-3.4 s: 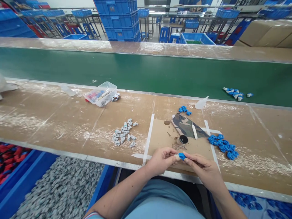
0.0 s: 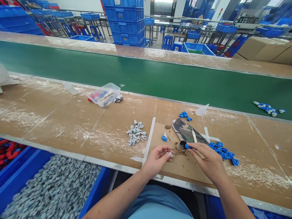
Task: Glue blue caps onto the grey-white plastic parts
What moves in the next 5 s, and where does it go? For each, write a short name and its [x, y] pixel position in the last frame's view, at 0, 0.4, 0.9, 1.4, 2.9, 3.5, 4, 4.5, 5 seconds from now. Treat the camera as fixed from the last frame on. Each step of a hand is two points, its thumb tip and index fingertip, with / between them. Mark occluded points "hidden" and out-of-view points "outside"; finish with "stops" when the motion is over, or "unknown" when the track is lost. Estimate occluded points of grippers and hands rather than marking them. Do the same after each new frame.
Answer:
blue plastic cap: [188, 146] [191, 145] [181, 156] [178, 162] [167, 136] stops
grey-white plastic part: [170, 155] [170, 153] [174, 157] [174, 162] [163, 137] stops
blue plastic cap: hidden hidden hidden hidden [231, 161] [190, 147] [191, 144] [189, 146] [191, 148]
grey-white plastic part: hidden hidden hidden hidden hidden [167, 151] [173, 152] [175, 154] [175, 154]
left hand: [174, 154]/[172, 152] [174, 155]/[171, 150] [177, 161]/[175, 153] [177, 166]/[177, 157] [142, 134]/[147, 136] [172, 156]/[171, 150] [175, 155]/[175, 150] [177, 156]/[176, 150] [177, 157]/[176, 151]
right hand: [191, 149]/[186, 145] [194, 148]/[190, 143] [185, 159]/[182, 153] [182, 164]/[176, 163] [229, 166]/[231, 158] [192, 149]/[189, 145] [193, 147]/[191, 142] [191, 150]/[188, 145] [194, 152]/[190, 147]

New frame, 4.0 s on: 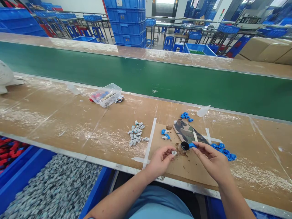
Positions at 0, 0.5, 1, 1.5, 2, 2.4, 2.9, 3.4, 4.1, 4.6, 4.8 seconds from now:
blue plastic cap: [192, 145] [190, 147] [192, 150] [179, 158] [178, 158] [170, 143] [169, 138] stops
grey-white plastic part: [174, 153] [176, 155] [176, 155] [175, 159] [174, 159] [166, 143] [166, 136] stops
blue plastic cap: hidden hidden hidden hidden hidden hidden [229, 161] [214, 156] [190, 147] [191, 146] [186, 154]
left hand: [175, 156]/[176, 151] [178, 157]/[177, 151] [178, 158]/[177, 152] [179, 160]/[179, 153] [180, 160]/[177, 152] [168, 145]/[169, 140] [147, 139]/[151, 134] [148, 142]/[153, 142] [175, 156]/[177, 154] [178, 159]/[176, 152] [179, 160]/[177, 152]
right hand: [194, 148]/[192, 143] [192, 151]/[189, 146] [196, 153]/[191, 148] [183, 161]/[179, 157] [181, 161]/[177, 158] [211, 158]/[208, 154] [228, 163]/[223, 158] unknown

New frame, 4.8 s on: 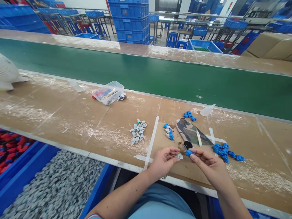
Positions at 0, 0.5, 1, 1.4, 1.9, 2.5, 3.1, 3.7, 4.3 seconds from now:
blue plastic cap: [189, 153] [182, 159] [182, 158] [167, 136] stops
grey-white plastic part: [180, 156] [177, 160] [179, 159] [164, 134] hidden hidden hidden hidden hidden
blue plastic cap: hidden hidden hidden hidden [226, 157] [195, 147] [195, 146] [180, 157] [178, 159]
grey-white plastic part: hidden hidden hidden hidden hidden [153, 145] [171, 154] [175, 158] [174, 160]
left hand: [182, 160]/[180, 152] [181, 162]/[181, 153] [182, 160]/[180, 153] [161, 139]/[163, 133] [141, 139]/[143, 136] [156, 146]/[157, 144] [172, 157]/[176, 151] [179, 162]/[179, 152] [180, 162]/[178, 154]
right hand: [191, 155]/[188, 150] [186, 161]/[181, 158] [184, 162]/[179, 159] [229, 156]/[227, 157] [221, 162]/[223, 157] [198, 150]/[194, 146] [198, 149]/[195, 144] [184, 161]/[179, 157] [181, 162]/[178, 160]

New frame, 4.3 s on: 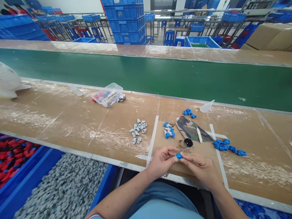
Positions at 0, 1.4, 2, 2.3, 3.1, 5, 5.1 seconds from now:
blue plastic cap: hidden hidden [200, 146] [192, 144] [182, 154] hidden hidden
grey-white plastic part: hidden hidden [172, 150] [176, 153] [177, 156] hidden hidden
bunch of blue-capped grey parts: [169, 130] [169, 130] [169, 130] [169, 130] [169, 130] [175, 104] [176, 98]
left hand: [181, 159]/[179, 151] [137, 142]/[144, 139] [170, 153]/[175, 149] [176, 155]/[178, 151] [180, 158]/[179, 150] [172, 110]/[174, 106] [172, 103]/[173, 100]

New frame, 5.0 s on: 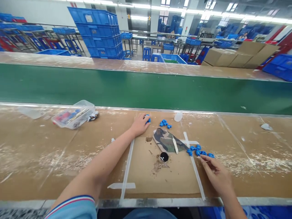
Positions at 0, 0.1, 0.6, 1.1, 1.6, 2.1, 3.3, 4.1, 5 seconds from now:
bunch of blue-capped grey parts: [147, 119] [148, 113] [152, 100] [173, 115] stops
blue plastic cap: [190, 152] [190, 152] [188, 155] [189, 159] [176, 157] [168, 158] [159, 172] [155, 156] [150, 128]
grey-white plastic part: hidden hidden hidden [116, 152] [123, 165] [140, 178] [146, 181] [148, 160] [139, 135]
left hand: [149, 123]/[150, 118] [149, 116]/[150, 112] [150, 106]/[149, 100] [119, 151]/[122, 148] [129, 161]/[133, 154] [154, 171]/[151, 163] [159, 177]/[157, 166] [154, 157]/[154, 153] [118, 147]/[120, 145]
right hand: [201, 160]/[199, 157] [199, 159]/[196, 156] [188, 156]/[188, 154] [187, 164]/[187, 156] [178, 163]/[177, 155] [171, 160]/[166, 155] [162, 176]/[157, 171] [181, 158]/[178, 156] [188, 155]/[187, 151]

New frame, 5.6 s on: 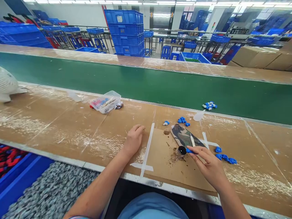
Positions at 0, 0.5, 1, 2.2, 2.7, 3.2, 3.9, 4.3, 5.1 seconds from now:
blue plastic cap: [189, 151] [187, 151] [178, 160] [168, 128] [168, 122] stops
grey-white plastic part: hidden [167, 155] [173, 162] [165, 128] [166, 120] stops
blue plastic cap: [218, 150] [218, 150] [218, 150] [220, 150] [218, 150] [206, 150] [187, 151] [181, 158] [178, 163]
grey-white plastic part: hidden hidden hidden hidden hidden [144, 128] [170, 155] [176, 160] [174, 164]
left hand: [142, 131]/[147, 130] [171, 159]/[169, 153] [178, 165]/[176, 160] [165, 130]/[165, 129] [146, 124]/[148, 119] [144, 130]/[148, 129] [174, 157]/[173, 152] [180, 163]/[177, 158] [180, 164]/[177, 159]
right hand: [192, 154]/[187, 148] [190, 154]/[186, 149] [181, 164]/[177, 159] [219, 149]/[218, 150] [216, 152]/[216, 148] unknown

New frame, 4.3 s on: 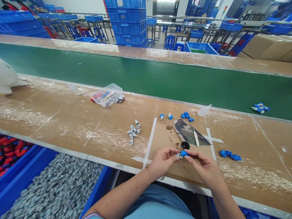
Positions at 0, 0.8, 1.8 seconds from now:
blue plastic cap: [184, 154] [180, 158] [162, 118]
grey-white plastic part: [179, 155] [177, 159] [159, 116]
left hand: [183, 158]/[180, 153] [183, 160]/[180, 155] [151, 118]/[155, 113]
right hand: [186, 157]/[184, 152] [184, 162]/[181, 158] [219, 155]/[218, 153]

